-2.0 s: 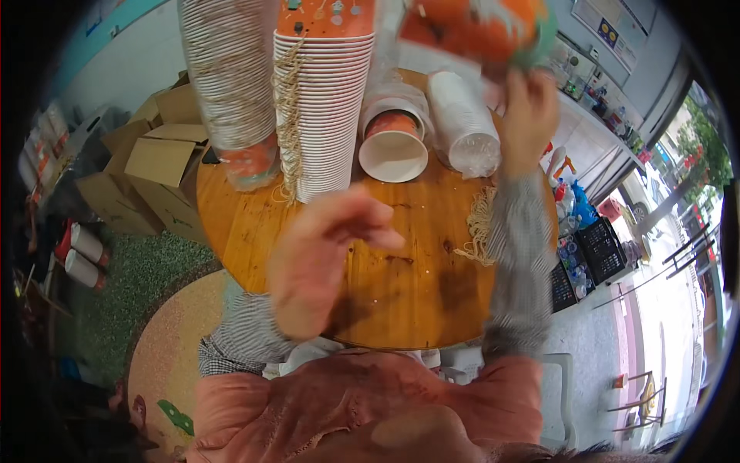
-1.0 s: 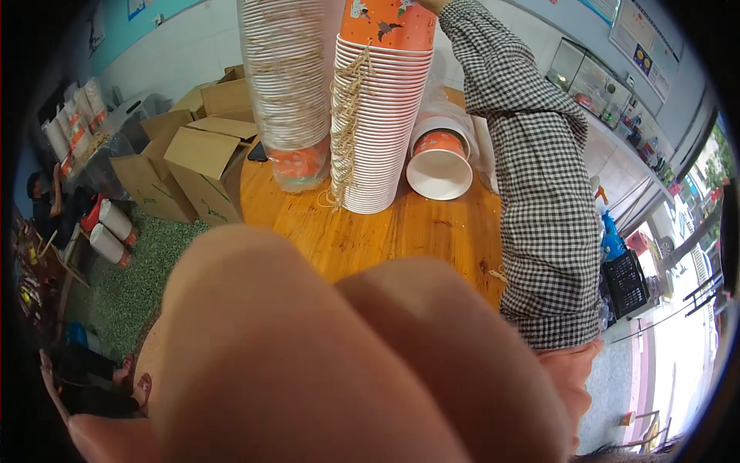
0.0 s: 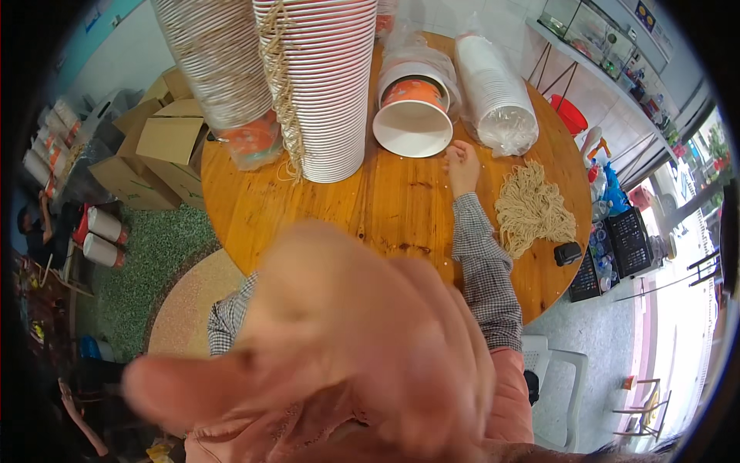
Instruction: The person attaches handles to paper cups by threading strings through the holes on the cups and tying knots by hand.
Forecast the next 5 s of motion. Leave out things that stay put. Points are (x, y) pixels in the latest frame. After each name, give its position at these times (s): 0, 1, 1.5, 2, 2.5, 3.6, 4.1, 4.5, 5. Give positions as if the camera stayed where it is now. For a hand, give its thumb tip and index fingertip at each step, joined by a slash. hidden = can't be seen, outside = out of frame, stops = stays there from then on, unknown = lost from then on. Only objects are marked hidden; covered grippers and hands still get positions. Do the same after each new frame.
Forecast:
piece of beige twine: hidden hidden (489, 241) (445, 234) (432, 226) (435, 229) (430, 228) (400, 221) (439, 235)
left hand: (175, 385)/(396, 448) (380, 191)/(358, 155) (406, 224)/(414, 211) (422, 232)/(427, 226) (410, 225)/(417, 235) (405, 219)/(401, 235) (394, 213)/(396, 224) (393, 214)/(393, 225) (405, 232)/(398, 243)
right hand: (451, 148)/(455, 143) (501, 196)/(498, 194) (498, 223)/(497, 222) (462, 224)/(464, 223) (446, 224)/(448, 224) (418, 231)/(419, 230) (408, 229)/(413, 221) (479, 234)/(476, 227) (488, 327)/(486, 328)

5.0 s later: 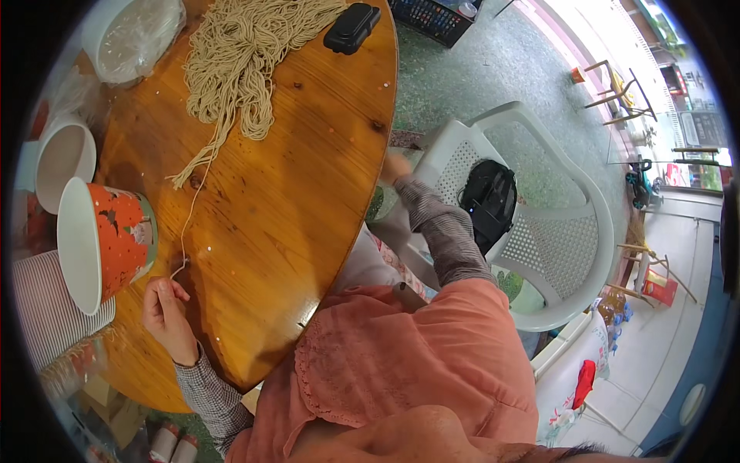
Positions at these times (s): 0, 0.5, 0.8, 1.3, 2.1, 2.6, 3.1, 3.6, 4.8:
orange Halloween paper cup: (104, 243) (104, 243) (104, 243) (104, 243) (104, 243) (104, 243) (104, 243) (104, 243) (114, 256)
piece of beige twine: (188, 220) (186, 225) (188, 228) (186, 233) (162, 233) (159, 230) (166, 221) (168, 222) (143, 217)
left hand: (160, 281)/(173, 288) (157, 282)/(171, 292) (162, 286)/(175, 298) (165, 283)/(180, 290) (147, 284)/(154, 283) (147, 288)/(163, 285) (156, 280)/(158, 278) (152, 284)/(151, 283) (104, 318)/(109, 302)
right hand: (384, 163)/(385, 164) (384, 209)/(389, 209) (377, 200)/(383, 201) (422, 166)/(421, 168) (150, 286)/(152, 279) (162, 281)/(161, 277) (162, 270)/(160, 265) (165, 267)/(164, 260) (139, 261)/(134, 255)

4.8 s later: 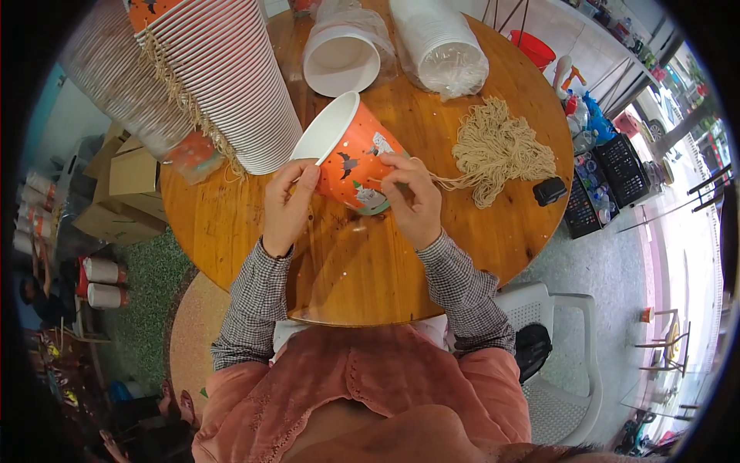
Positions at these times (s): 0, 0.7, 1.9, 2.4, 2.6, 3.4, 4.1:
orange Halloween paper cup: (350, 155) (322, 152) (327, 144) (334, 139) (335, 136) (364, 133) (349, 162)
piece of beige twine: (425, 174) (391, 179) (403, 181) (418, 164) (423, 149) (384, 119) (355, 104)
left hand: (314, 167)/(322, 167) (330, 175)/(341, 162) (343, 176)/(346, 174) (343, 157)/(342, 153) (339, 142)/(340, 127) (338, 96)/(345, 95) (315, 94)/(317, 86)
right hand: (388, 183)/(392, 178) (360, 207)/(360, 203) (352, 181)/(357, 175) (356, 169)/(354, 159) (358, 142)/(357, 137) (415, 118)/(413, 113) (378, 98)/(382, 97)

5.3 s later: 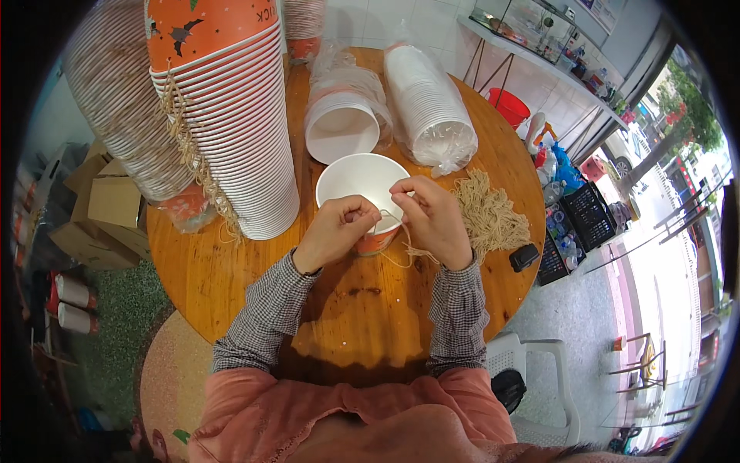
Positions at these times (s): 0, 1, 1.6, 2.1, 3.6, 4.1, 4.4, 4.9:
orange Halloween paper cup: (364, 201) (364, 200) (365, 200) (367, 199) (394, 210) (397, 213) stops
piece of beige twine: (399, 237) (390, 243) (384, 246) (384, 245) (377, 235) (392, 232) (395, 224) (373, 236)
left hand: (377, 215)/(377, 221) (373, 209)/(376, 215) (369, 206)/(373, 207) (370, 202)/(368, 201) (367, 205)/(367, 200) (373, 219)/(371, 220) (375, 226)/(377, 228) (360, 196)/(365, 196)
right hand: (396, 202)/(398, 192) (386, 215)/(386, 211) (382, 208)/(383, 211) (381, 210)/(382, 210) (386, 198)/(381, 203) (393, 194)/(393, 193) (404, 187)/(402, 191) (380, 219)/(382, 215)

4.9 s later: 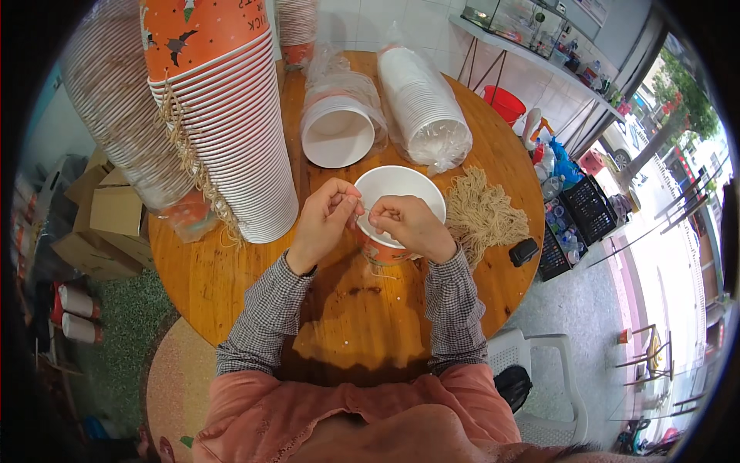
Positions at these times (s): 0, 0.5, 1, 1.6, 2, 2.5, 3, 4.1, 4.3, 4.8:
orange Halloween paper cup: (397, 213) (396, 217) (387, 221) (335, 172) (335, 172) (335, 172) (335, 172) (337, 182) (345, 219) (327, 224)
piece of beige twine: (370, 235) (393, 236) (418, 193) (392, 204) (358, 196) (359, 223) (357, 223) (383, 206) (384, 231) (373, 237)
left hand: (355, 196)/(360, 196) (375, 216)/(372, 213) (370, 243)/(368, 240) (366, 237)/(377, 233) (342, 236)/(343, 240) (324, 239)/(323, 260) (317, 235)/(324, 255) (355, 205)/(361, 189) (361, 211)/(362, 189) (354, 259)/(351, 246)
right hand: (376, 218)/(378, 215) (387, 207)/(389, 208) (442, 176)/(441, 180) (416, 175)/(413, 169) (349, 219)/(346, 210) (348, 251)/(347, 252) (346, 251)/(344, 251) (384, 233)/(382, 234) stops

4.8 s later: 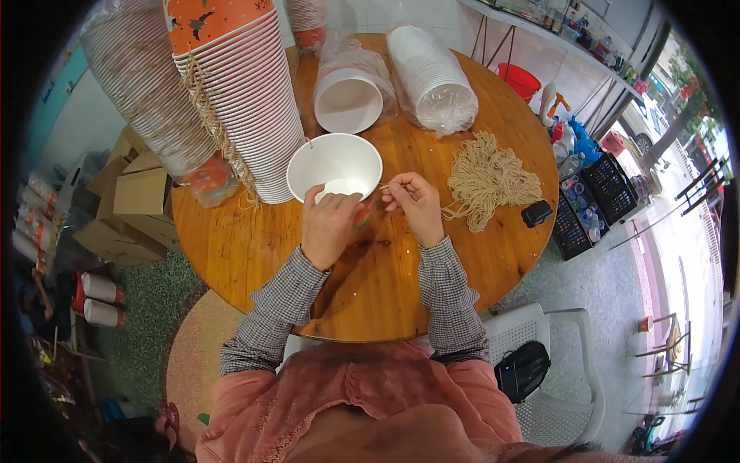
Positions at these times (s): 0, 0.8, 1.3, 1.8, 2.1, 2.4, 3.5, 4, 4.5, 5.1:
orange Halloween paper cup: (335, 176) (355, 256) (334, 250) (329, 256) (331, 218) (334, 201) (332, 196) (332, 204) (335, 199) (347, 205)
piece of beige twine: (380, 189) (373, 225) (362, 245) (348, 262) (351, 247) (350, 261) (355, 240) (351, 229) (353, 239) (366, 232)
left hand: (361, 207)/(358, 195) (312, 225)/(325, 213) (329, 221)/(337, 211) (328, 223)/(338, 214) (338, 209)/(346, 198) (347, 232)/(353, 226) (336, 229)/(342, 221) (339, 227)/(346, 217) (349, 237)/(356, 227) (353, 232)/(349, 229)
right hand: (395, 183)/(392, 183) (385, 223)/(383, 219) (381, 240)/(380, 235) (356, 261)/(359, 255) (362, 245)/(366, 241) (361, 262)/(363, 257) (367, 244)/(370, 237) (361, 236)/(365, 229) (363, 238)/(366, 233) (383, 216)/(389, 210)

